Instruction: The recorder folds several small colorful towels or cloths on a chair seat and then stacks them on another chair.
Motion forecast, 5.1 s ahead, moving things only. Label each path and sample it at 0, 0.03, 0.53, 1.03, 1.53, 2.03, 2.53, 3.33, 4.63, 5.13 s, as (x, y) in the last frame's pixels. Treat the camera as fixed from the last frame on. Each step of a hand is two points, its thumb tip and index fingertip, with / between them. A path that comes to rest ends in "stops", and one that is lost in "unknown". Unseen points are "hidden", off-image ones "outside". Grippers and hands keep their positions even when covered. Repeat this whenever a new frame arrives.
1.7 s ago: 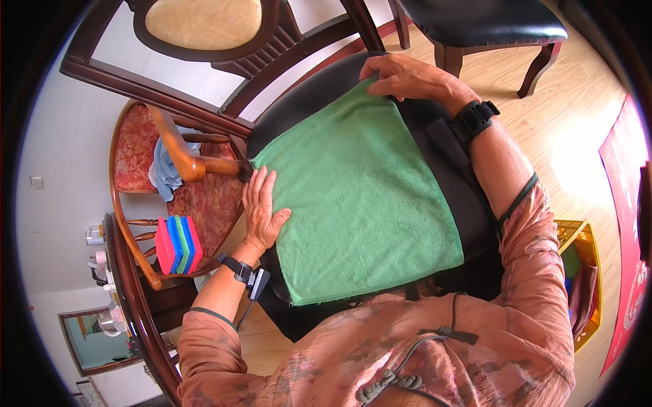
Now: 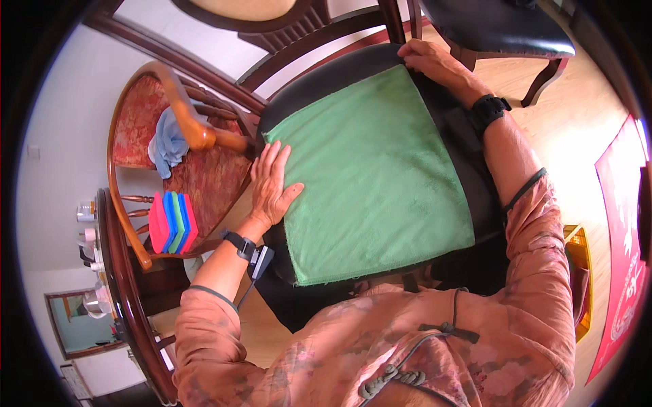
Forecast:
left hand: (303, 188)/(285, 148) (305, 187)/(287, 147) (309, 176)/(289, 140) (310, 172)/(291, 137) (320, 211)/(295, 170) (350, 240)/(327, 190) (352, 243)/(326, 191) (338, 192)/(308, 140) (336, 166)/(313, 116) (323, 164)/(298, 119)
right hand: (407, 60)/(402, 56) (409, 61)/(404, 56) (359, 193)/(359, 139) (434, 175)/(446, 129) (434, 166)/(447, 120) (353, 226)/(348, 189) (405, 214)/(422, 162) (350, 183)/(348, 138) (332, 163)/(337, 125) (388, 128)/(404, 82)

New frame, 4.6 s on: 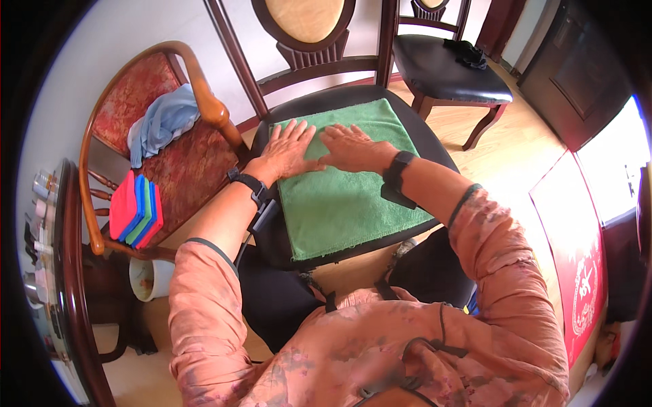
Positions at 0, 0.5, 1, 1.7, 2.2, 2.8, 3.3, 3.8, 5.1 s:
left hand: (324, 168)/(309, 127) (311, 166)/(293, 129) (307, 162)/(288, 124) unknown
right hand: (322, 164)/(327, 137) (368, 144)/(381, 114) (350, 141)/(359, 112) (364, 132)/(377, 104) (374, 128)/(390, 109) (351, 172)/(354, 136) (382, 158)/(393, 126) (339, 191)/(346, 156) (391, 176)/(406, 144)

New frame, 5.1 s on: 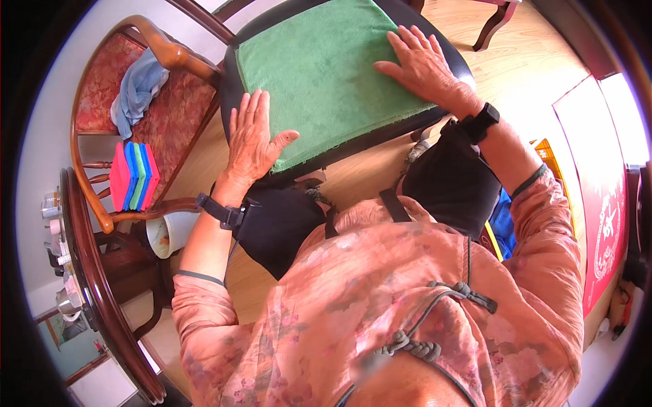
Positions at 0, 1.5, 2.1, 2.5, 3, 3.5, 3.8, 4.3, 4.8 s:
left hand: (299, 134)/(264, 91) (314, 146)/(282, 93) (306, 106)/(277, 62) (301, 100)/(277, 61) (289, 102)/(263, 65) (297, 78)/(274, 46) (296, 81)/(274, 48) (279, 79)/(249, 53) (292, 69)/(270, 41)
right hand: (376, 67)/(389, 32) (381, 91)/(390, 50) (318, 81)/(323, 41) (325, 82)/(327, 45) (378, 60)/(393, 25) (317, 69)/(328, 35) (346, 53)/(357, 18) (363, 39)/(378, 14) (312, 58)/(318, 26)

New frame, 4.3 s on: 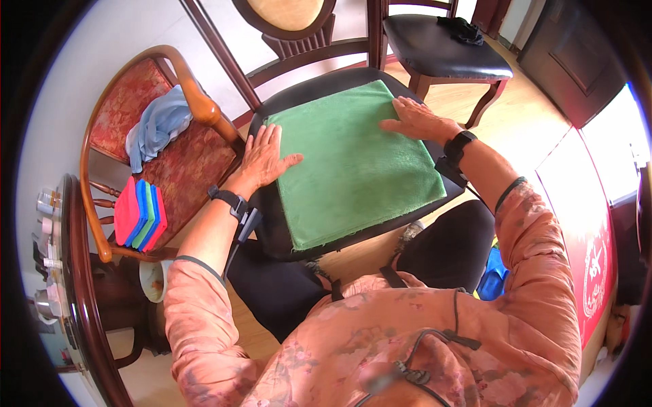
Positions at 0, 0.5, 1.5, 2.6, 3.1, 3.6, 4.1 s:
left hand: (302, 158)/(275, 125) (314, 149)/(295, 116) (314, 177)/(292, 136) (332, 205)/(307, 160) (343, 220)/(321, 167) (334, 225)/(307, 170) (334, 199)/(308, 151)
right hand: (380, 130)/(392, 103) (334, 142)/(340, 109) (343, 157)/(350, 119) (359, 174)/(367, 135) (369, 184)/(380, 144) unknown

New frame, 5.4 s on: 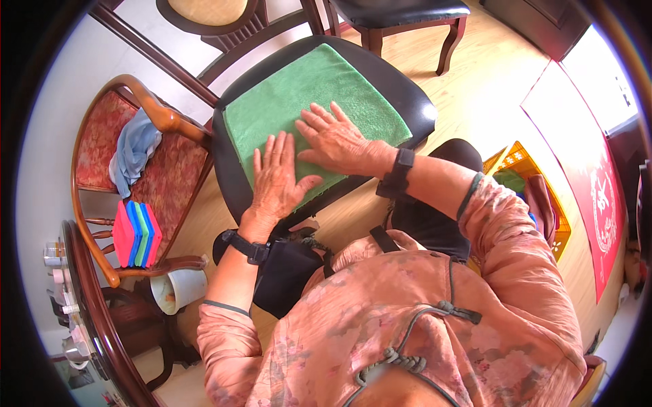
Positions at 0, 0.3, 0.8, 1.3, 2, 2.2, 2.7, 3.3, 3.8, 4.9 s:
left hand: (319, 180)/(285, 137) (318, 189)/(285, 143) (309, 193)/(274, 147) (308, 198)/(274, 151) (307, 201)/(271, 153) (314, 193)/(279, 145) (314, 186)/(284, 138) (286, 159)/(254, 126) (288, 153)/(262, 118) (343, 118)/(325, 78)
right hand: (304, 157)/(303, 120) (324, 151)/(322, 114) (352, 131)/(358, 93) (352, 129)/(357, 92) (350, 130)/(355, 94) (319, 158)/(319, 121) (339, 139)/(342, 100) (343, 122)/(350, 90) (338, 115)/(341, 80) (378, 85)/(373, 76)

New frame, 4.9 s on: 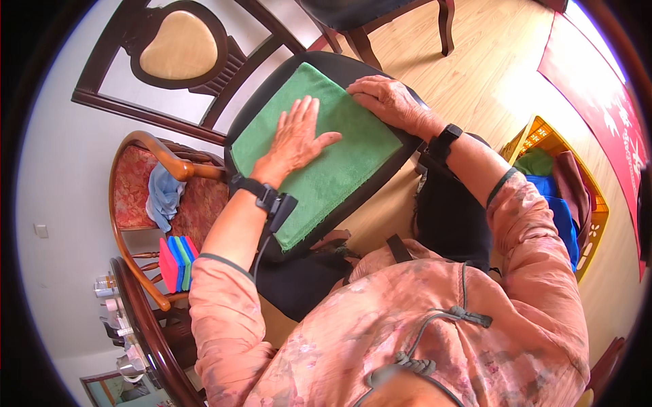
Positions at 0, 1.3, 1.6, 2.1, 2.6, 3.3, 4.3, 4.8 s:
left hand: (336, 138)/(310, 101) (330, 94)/(308, 67) unknown
right hand: (358, 98)/(352, 89) (350, 138)/(349, 133) (351, 136)/(349, 132) (351, 133)/(351, 129) (349, 135)/(351, 132) (399, 69)/(373, 80) (413, 61)/(378, 70) (410, 61)/(379, 71)

